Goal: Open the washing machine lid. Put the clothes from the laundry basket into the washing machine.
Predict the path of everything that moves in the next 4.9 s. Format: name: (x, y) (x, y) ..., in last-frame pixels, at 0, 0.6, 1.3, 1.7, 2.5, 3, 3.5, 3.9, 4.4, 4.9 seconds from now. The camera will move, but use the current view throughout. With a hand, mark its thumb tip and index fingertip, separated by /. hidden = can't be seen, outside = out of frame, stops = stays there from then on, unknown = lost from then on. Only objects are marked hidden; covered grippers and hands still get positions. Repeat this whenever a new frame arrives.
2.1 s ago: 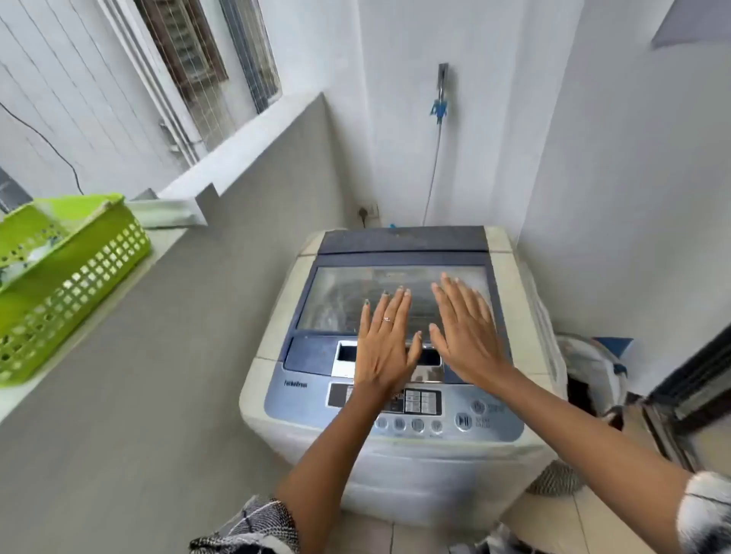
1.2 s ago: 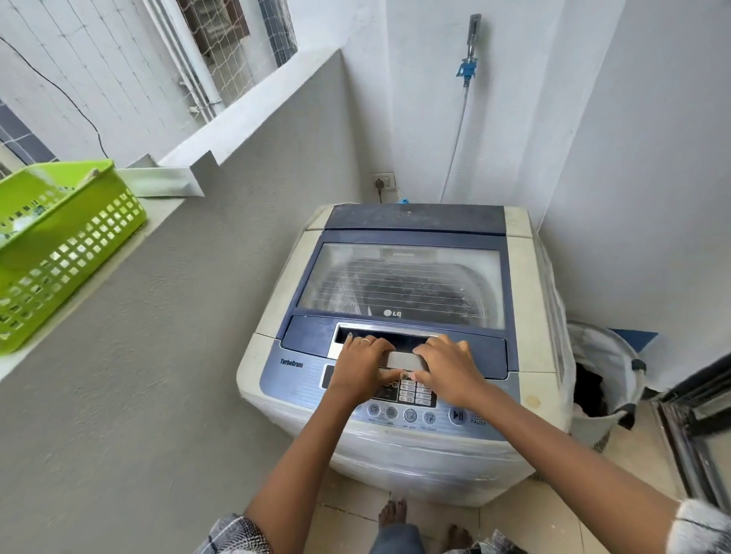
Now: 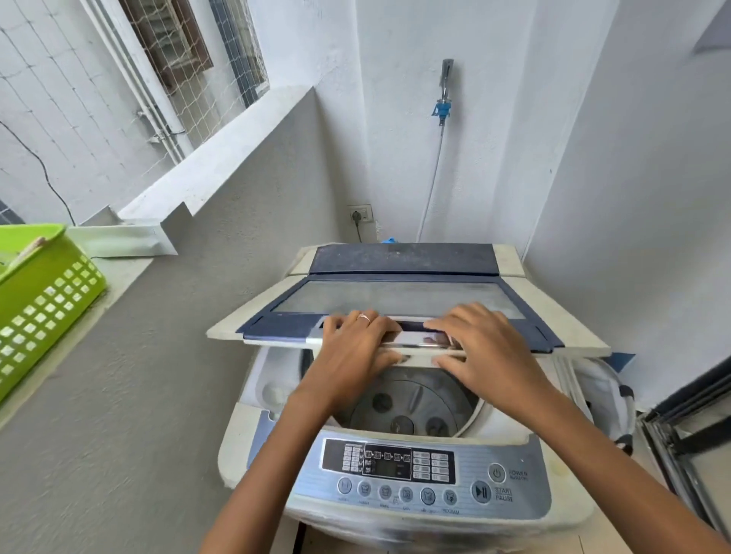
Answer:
washing machine lid: (400, 306) (405, 235) (402, 213) (404, 213) (403, 213) (401, 212) (373, 212) stops
left hand: (405, 345)/(401, 322) (406, 181)/(390, 173) (402, 156)/(383, 116) (404, 150)/(385, 111) (391, 173)/(367, 128) (396, 179)/(373, 133) (495, 249)/(480, 201) (638, 320)/(624, 268) (709, 436)/(679, 385) (630, 425)/(605, 396)
right hand: (431, 359)/(425, 324) (483, 215)/(466, 172) (478, 152)/(458, 106) (471, 151)/(455, 105) (492, 168)/(476, 108) (491, 182)/(484, 122) (540, 259)/(547, 200) (675, 331)/(688, 273) outside (651, 419)/(633, 387)

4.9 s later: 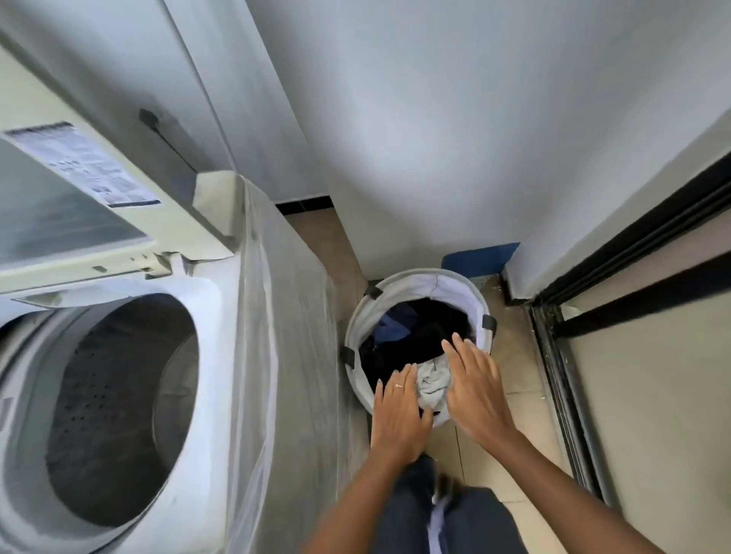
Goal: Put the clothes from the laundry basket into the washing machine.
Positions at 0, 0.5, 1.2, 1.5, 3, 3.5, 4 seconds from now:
dark elastic-waist pants: (417, 343) (417, 343) (419, 352) (422, 344) (415, 307) (400, 247) (325, 212)
dark button-up shirt: hidden hidden (441, 315) (441, 315) (439, 383) (442, 364) (382, 362)
left hand: (428, 399)/(412, 359) (424, 364)/(412, 344) (425, 375)/(412, 363) (437, 370)/(407, 344) (401, 352)/(371, 306) unknown
right hand: (459, 383)/(448, 340) (434, 345)/(428, 327) (457, 347)/(458, 352) (453, 345)/(456, 351) (452, 284)/(431, 263) (436, 264)/(421, 201) (435, 287)/(438, 292)

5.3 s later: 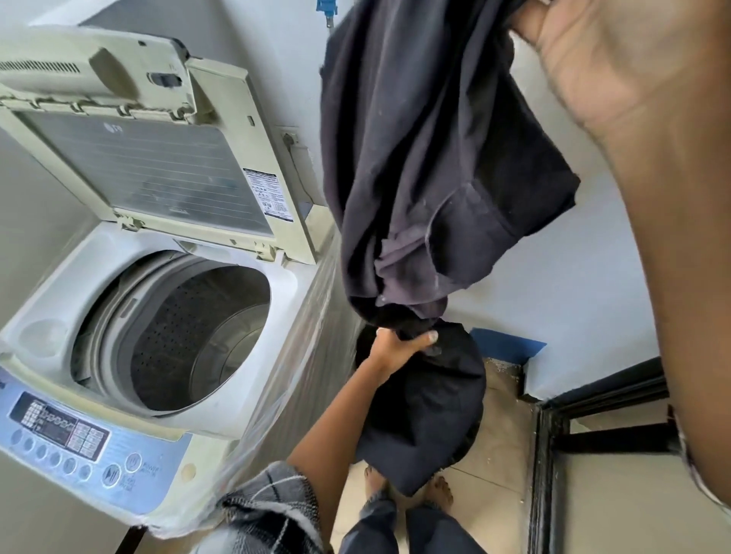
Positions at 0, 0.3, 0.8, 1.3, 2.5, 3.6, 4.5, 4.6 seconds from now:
dark elastic-waist pants: (428, 171) (415, 244) (295, 253) (172, 257) (219, 238) (91, 224) (151, 225) (149, 236)

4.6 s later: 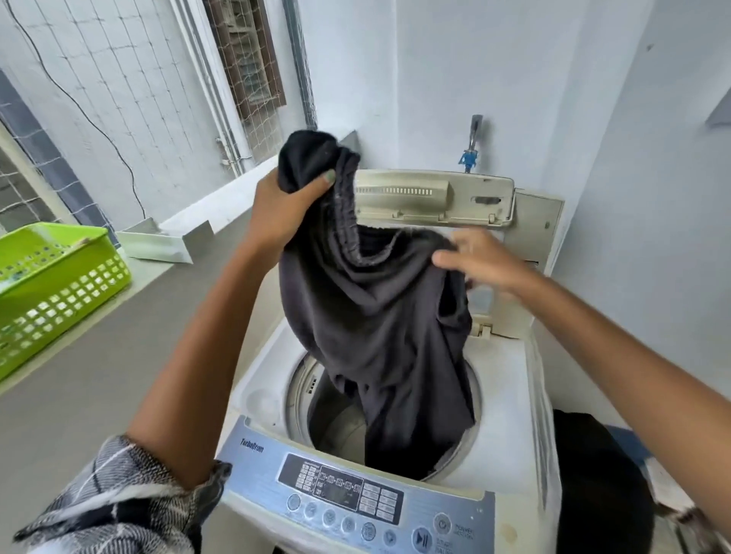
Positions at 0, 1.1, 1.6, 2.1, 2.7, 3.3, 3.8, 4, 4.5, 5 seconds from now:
dark elastic-waist pants: (383, 314) (399, 435) stops
dark button-up shirt: (603, 485) (603, 485) (603, 485) (603, 485) (568, 473) (573, 452) (609, 354) (638, 342) (557, 287) (408, 273)
left hand: (336, 171)/(323, 160) (389, 389)/(387, 394) (527, 380)/(539, 379) (654, 482)/(662, 481) (564, 501)/(558, 501) (570, 482)/(560, 476) (620, 420)/(571, 381) (586, 354)/(581, 345) (494, 240)/(507, 237) (303, 226)/(319, 218)
right hand: (434, 259)/(442, 261) (438, 366)/(428, 366) (556, 349)/(540, 344) (661, 463)/(648, 456) (577, 481)/(572, 464) (596, 465)/(592, 462) (654, 311)/(648, 302) outside (558, 383)/(556, 368) (491, 243)/(501, 215)

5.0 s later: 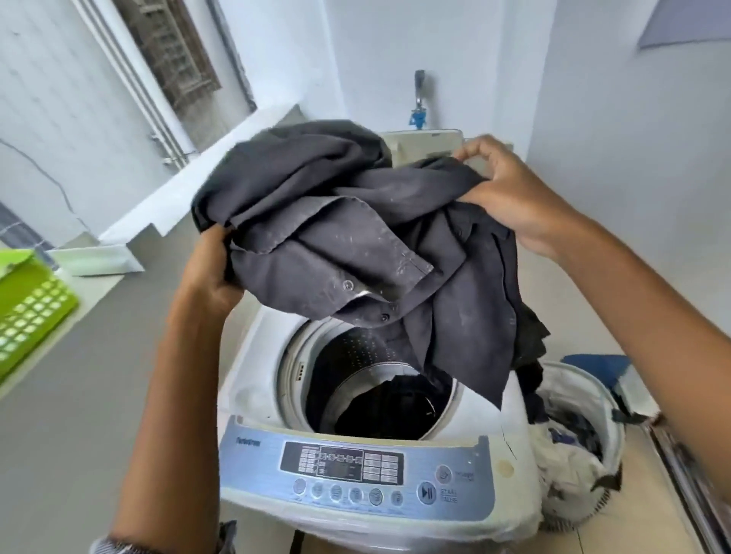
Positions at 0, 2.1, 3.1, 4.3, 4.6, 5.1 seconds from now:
dark button-up shirt: (365, 240) (297, 268) (305, 250) (343, 279) (349, 276) (343, 311)
left hand: (247, 209)/(263, 198) (161, 142)/(159, 148) (158, 36)/(142, 21) (261, 134)/(271, 137) (220, 178)/(222, 191) (247, 247)/(254, 263)
right hand: (442, 194)/(447, 164) (414, 76)/(425, 94) (385, 314)/(370, 296) (350, 275)/(325, 238) (393, 159)/(384, 144) (344, 206)/(329, 203)

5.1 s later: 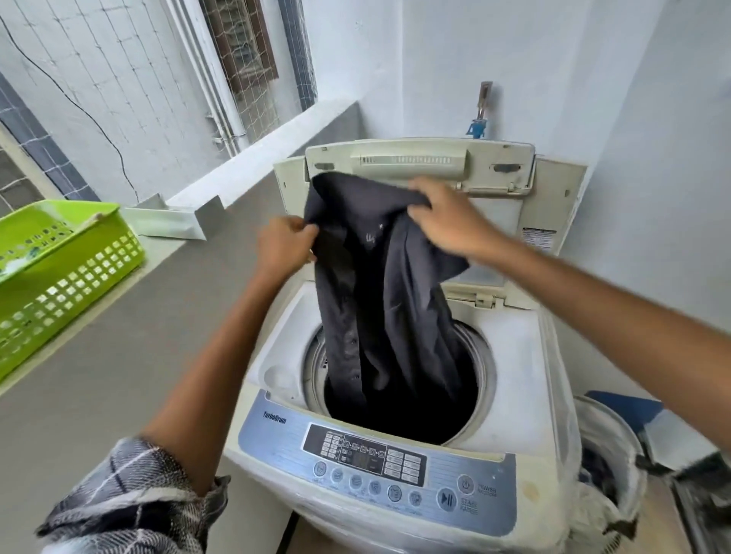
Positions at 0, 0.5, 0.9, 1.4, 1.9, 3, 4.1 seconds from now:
dark button-up shirt: (383, 308) (400, 395) stops
white T-shirt: hidden hidden hidden (589, 505) (589, 505) (637, 430) (522, 220)
left hand: (312, 230)/(316, 246) (397, 373)/(389, 366) (473, 358)/(483, 359) (668, 393)/(676, 394) (582, 485)/(579, 486) (623, 431)/(609, 419) (316, 39)/(334, 29)
right hand: (414, 205)/(400, 200) (435, 377)/(431, 359) (504, 351)/(491, 346) (658, 404)/(654, 400) (613, 495)/(611, 496) (673, 366)/(669, 372) (598, 149)/(598, 118)

